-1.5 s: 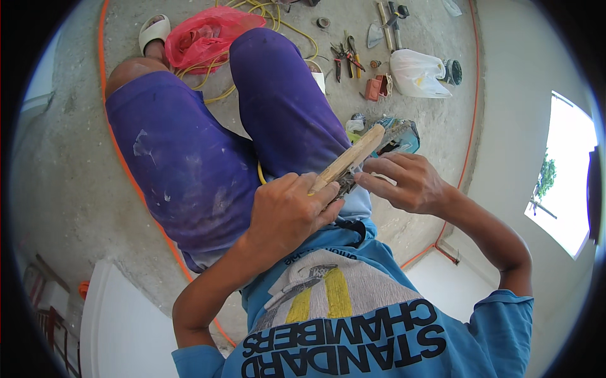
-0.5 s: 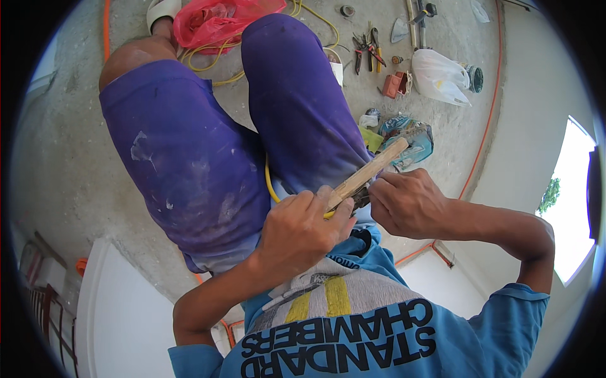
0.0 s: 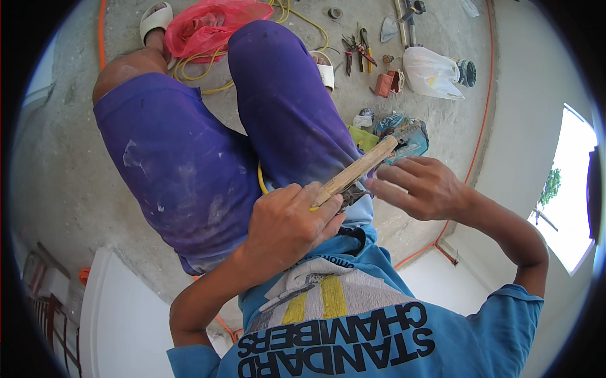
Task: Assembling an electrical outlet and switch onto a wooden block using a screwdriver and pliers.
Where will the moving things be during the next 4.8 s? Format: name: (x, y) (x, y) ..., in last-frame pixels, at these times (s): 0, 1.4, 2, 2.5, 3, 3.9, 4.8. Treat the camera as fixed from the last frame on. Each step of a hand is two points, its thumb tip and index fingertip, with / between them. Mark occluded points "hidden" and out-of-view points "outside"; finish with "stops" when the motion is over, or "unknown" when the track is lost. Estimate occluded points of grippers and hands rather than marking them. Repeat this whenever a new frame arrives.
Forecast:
wooden block with electrical outlet: (350, 177) (337, 174) (339, 173) (339, 170) (336, 172) stops
long yellow cable: (261, 180) (204, 75) (206, 73) (200, 74) (202, 68) outside (328, 9)
left hand: (335, 219)/(335, 200) (328, 200)/(327, 183) (329, 197)/(329, 181) (330, 195)/(329, 179) (328, 195)/(326, 179) (307, 203)/(308, 186) (310, 194)/(297, 180)
right hand: (379, 196)/(368, 176) (364, 177)/(352, 172) (372, 167)/(359, 151) (364, 171)/(359, 161) (365, 172)/(348, 167) (382, 57)/(385, 61) (332, 150)/(332, 151)

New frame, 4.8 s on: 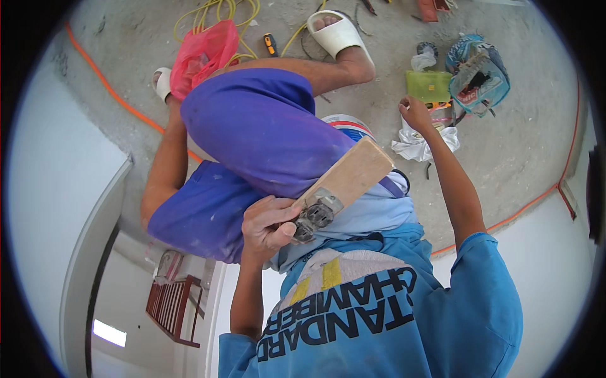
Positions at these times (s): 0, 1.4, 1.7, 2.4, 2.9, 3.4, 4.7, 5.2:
wooden block with electrical outlet: (336, 189) (130, 223) (123, 200) (141, 177) (155, 187) (252, 127) (280, 146) (278, 148)
yellow-handled pliers: outside outside outside outside outside outside (373, 158) (396, 140)
long yellow cable: (220, 19) (204, 54) (221, 13) (222, 10) (220, 16) (171, 19) (144, 85) (138, 84)
left hand: (294, 227)/(293, 208) (151, 231)/(159, 230) (138, 218)/(146, 208) (146, 204)/(150, 184) (148, 216)/(159, 192) (235, 195)/(219, 174) (294, 187)/(276, 174) (288, 185)/(271, 180)
right hand: (400, 105)/(402, 104) (394, 117)/(398, 117) (445, 130)/(446, 132) (402, 88)/(404, 86) outside outside (429, 189)/(401, 155) (399, 171)/(402, 159)

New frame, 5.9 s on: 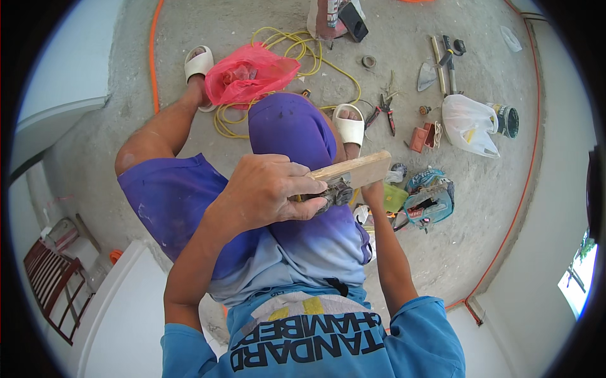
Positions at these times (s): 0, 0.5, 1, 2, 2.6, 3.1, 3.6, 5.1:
wooden block with electrical outlet: (339, 178) (333, 180) (347, 184) (325, 180) (324, 185) (327, 184) (326, 187) (326, 204)
long yellow cable: (292, 55) (279, 56) (268, 59) (257, 63) (259, 67) (260, 67) (260, 63) (269, 68)
left hand: (315, 203)/(316, 188) (316, 206)/(317, 191) (330, 218)/(330, 205) (317, 204)/(309, 190) (325, 208)/(327, 195) (321, 218)/(331, 191) (307, 214)/(311, 174) (312, 220)/(314, 192)
right hand: (365, 180)/(370, 178) (362, 196)/(339, 185) (358, 204)/(366, 202) (350, 186)/(350, 187) (355, 195)/(347, 188) (356, 197)/(343, 188) (340, 207)/(326, 176) (332, 198)/(335, 196)

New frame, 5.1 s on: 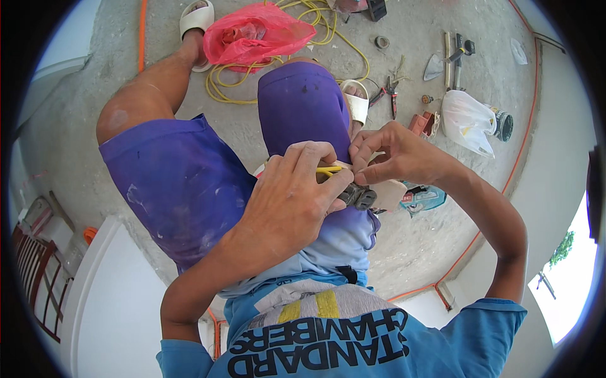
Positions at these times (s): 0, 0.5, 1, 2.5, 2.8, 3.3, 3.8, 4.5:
wooden block with electrical outlet: (354, 189) (350, 185) (349, 181) (340, 178) (344, 175) stops
long yellow cable: (312, 26) (310, 26) (318, 28) (323, 28) (324, 25) (326, 24) (323, 25) (320, 25)
left hand: (339, 206)/(346, 175) (329, 212)/(341, 185) (329, 213)/(341, 187) (337, 215)/(342, 184) (335, 207)/(340, 177) (330, 208)/(336, 178) (335, 209)/(339, 177) (342, 209)/(343, 174)
right hand: (359, 183)/(362, 180) (369, 179)/(363, 169) (366, 192)/(359, 175) (363, 186)/(363, 179) (360, 178)/(359, 163) (369, 181)/(356, 176) (364, 187)/(353, 180) (372, 180)/(374, 178)

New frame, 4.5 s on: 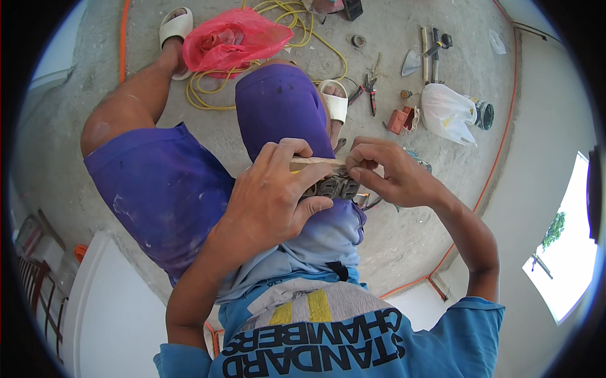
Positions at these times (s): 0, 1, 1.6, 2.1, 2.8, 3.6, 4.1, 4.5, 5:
wooden block with electrical outlet: (329, 172) (334, 173) (332, 168) (331, 170) (330, 174) (338, 174) (328, 183) (333, 203) (339, 196)
black and orange screwdriver: hidden hidden hidden hidden hidden (290, 73) (290, 73) (290, 73) (330, 75)
long yellow cable: (296, 26) (293, 28) (283, 28) (293, 25) (290, 26) (317, 13) (350, 32) (328, 24) (244, 65)
left hand: (327, 205)/(325, 170) (333, 213)/(335, 185) (325, 202)/(320, 168) (326, 205)/(323, 167) (327, 204)/(321, 170) (311, 206)/(322, 172) (306, 218)/(308, 195) (304, 224)/(313, 212) (315, 222)/(313, 193)
right hand: (355, 174)/(356, 172) (360, 184)/(360, 182) (360, 173)/(352, 165) (353, 175)/(341, 166) (345, 173)/(335, 168) (359, 139)/(347, 135) (339, 161)/(337, 163) (300, 88)/(298, 83) (273, 87)/(270, 75)

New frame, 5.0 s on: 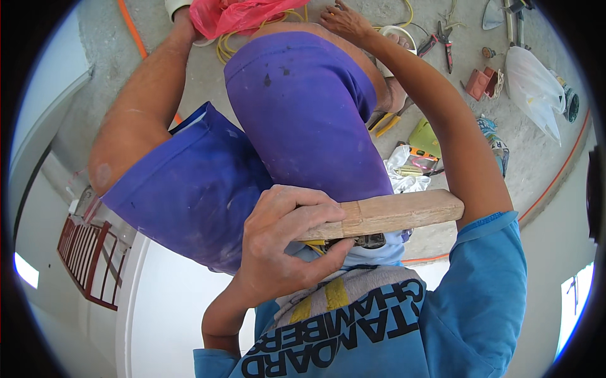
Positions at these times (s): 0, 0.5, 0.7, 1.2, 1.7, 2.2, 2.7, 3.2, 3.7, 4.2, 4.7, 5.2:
wooden block with electrical outlet: (374, 217) (379, 213) (378, 209) (359, 200) (361, 198) (366, 192) (373, 203) (378, 197) stops
black and orange screwdriver: (385, 26) (459, 49) (584, 232) outside (424, 287) (431, 256) outside outside outside outside outside outside
long yellow cable: (237, 43) (219, 67) (209, 91) (246, 7) (227, 26) (235, 38) (231, 41) (220, 36) (220, 34) (214, 40) (214, 37) (211, 41)
left hand: (340, 242)/(338, 214) (355, 230)/(351, 208) (357, 224)/(355, 202) (350, 203)/(310, 178) (355, 228)/(338, 218) (343, 219)/(332, 218) (348, 207)/(344, 204) (358, 205)/(353, 204) (363, 203)/(355, 200) (357, 199)/(350, 205) (357, 196)/(349, 200) (354, 199)/(349, 200)
right hand: (323, 33)/(317, 21) (471, 63)/(475, 49) unknown

